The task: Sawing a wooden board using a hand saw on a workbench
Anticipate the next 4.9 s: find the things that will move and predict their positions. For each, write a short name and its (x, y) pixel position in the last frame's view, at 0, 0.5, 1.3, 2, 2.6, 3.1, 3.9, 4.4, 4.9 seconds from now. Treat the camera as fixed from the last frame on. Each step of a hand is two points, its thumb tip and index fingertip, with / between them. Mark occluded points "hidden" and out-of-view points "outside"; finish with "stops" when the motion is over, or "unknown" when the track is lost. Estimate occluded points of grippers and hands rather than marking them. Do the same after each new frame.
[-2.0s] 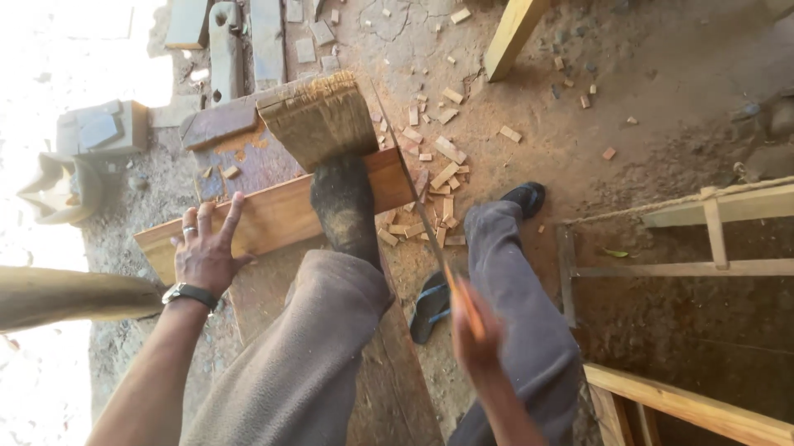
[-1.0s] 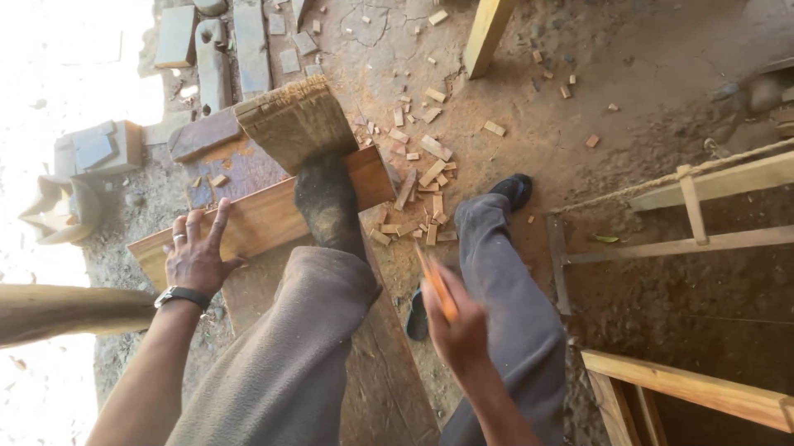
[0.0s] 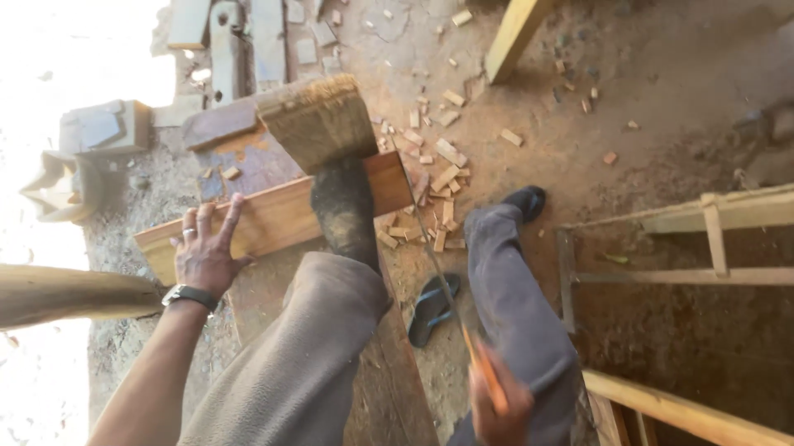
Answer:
hand saw with orange handle: (444, 285) (460, 327) (442, 264) (444, 267) (463, 314) (448, 286) (458, 316) (396, 144) (468, 321)
right hand: (477, 356)/(473, 343) (492, 408)/(487, 378) (482, 349)/(474, 326) (482, 365)/(479, 348) (500, 421)/(496, 397) (485, 382)/(478, 353) (506, 424)/(497, 395) (413, 210)/(419, 207) (513, 425)/(507, 385)

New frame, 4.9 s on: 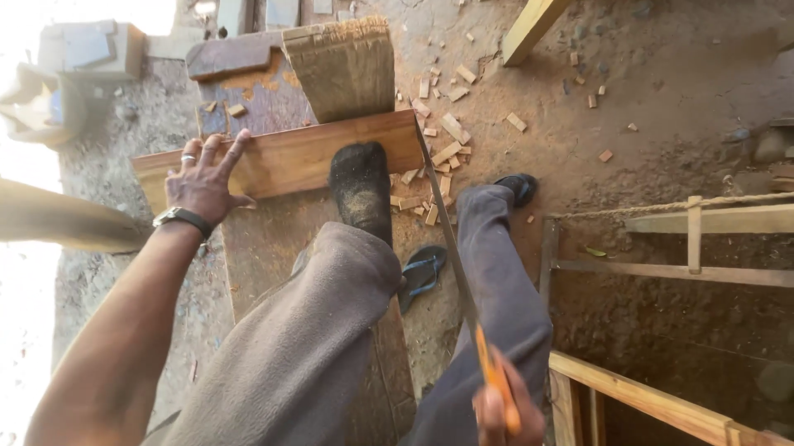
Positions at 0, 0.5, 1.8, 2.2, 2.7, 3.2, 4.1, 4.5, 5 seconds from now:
hand saw with orange handle: (463, 282) (428, 141) (430, 113) (459, 278) (443, 219) (420, 111) (454, 276) (419, 117) (429, 176)
left hand: (255, 206)/(243, 130) (248, 205)/(234, 133) (254, 200)/(230, 133) (237, 197)/(205, 131) stops
right hand: (496, 379)/(492, 344) (442, 218)/(445, 198) (438, 173)/(443, 158) (482, 364)/(481, 349) (470, 321)/(473, 298) (439, 184)/(446, 170) (479, 370)/(476, 352) (435, 192)/(438, 178) (454, 284)/(458, 264)

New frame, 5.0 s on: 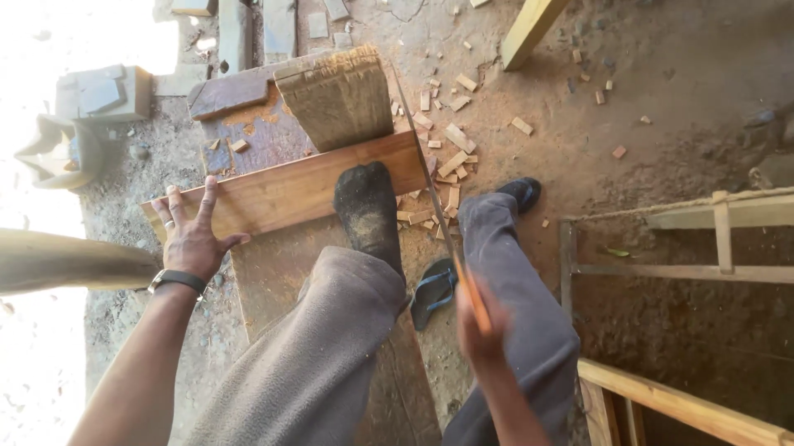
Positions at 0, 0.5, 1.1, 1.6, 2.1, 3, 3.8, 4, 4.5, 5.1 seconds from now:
hand saw with orange handle: (434, 201) (471, 309) (456, 266) (433, 181) (429, 166) (469, 270) (430, 170) (426, 156) (432, 170) (450, 229)
right hand: (468, 310)/(471, 288) (508, 414)/(500, 383) (494, 374)/(490, 357) (451, 259)/(452, 243) (460, 256)/(461, 235) (514, 375)/(510, 347) (468, 270)/(473, 251) (448, 232)/(454, 212) (467, 256)/(468, 235) (490, 330)/(493, 309)

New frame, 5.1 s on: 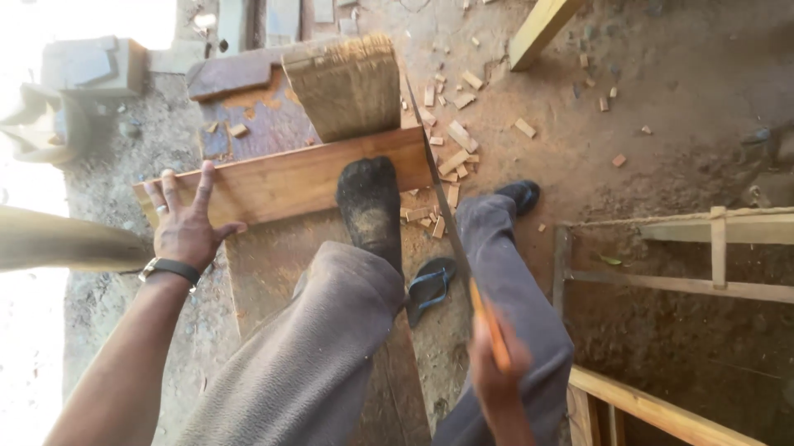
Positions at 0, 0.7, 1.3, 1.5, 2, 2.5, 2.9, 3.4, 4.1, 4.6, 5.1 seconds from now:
hand saw with orange handle: (449, 225) (444, 205) (466, 277) (433, 135) (457, 243) (469, 296) (432, 145) (446, 199) (441, 181) (473, 304) (461, 257)
right hand: (485, 328)/(488, 307) (482, 318)/(486, 293) (499, 379)/(493, 350) (455, 211)/(448, 204) (489, 344)/(489, 319) (502, 412)/(505, 382) (443, 216)/(446, 207) (479, 299)/(479, 276) (468, 282)/(471, 261) (509, 411)/(507, 386) (487, 353)/(488, 324)

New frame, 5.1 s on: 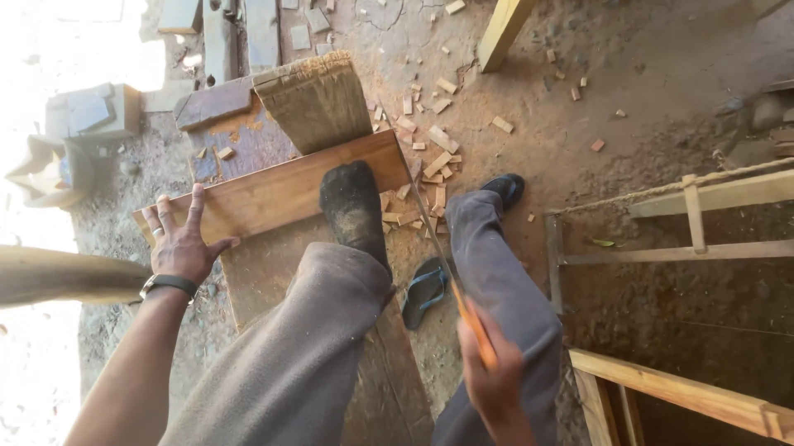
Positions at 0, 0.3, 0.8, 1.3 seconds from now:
hand saw with orange handle: (435, 242) (426, 202) (461, 294) (402, 142)
left hand: (236, 240)/(200, 186) (240, 238)/(204, 184) (237, 239)/(201, 182) (256, 245)/(214, 193)
right hand: (468, 328)/(468, 302) (468, 299)/(472, 281) (486, 395)/(491, 367) (414, 220)/(427, 201)

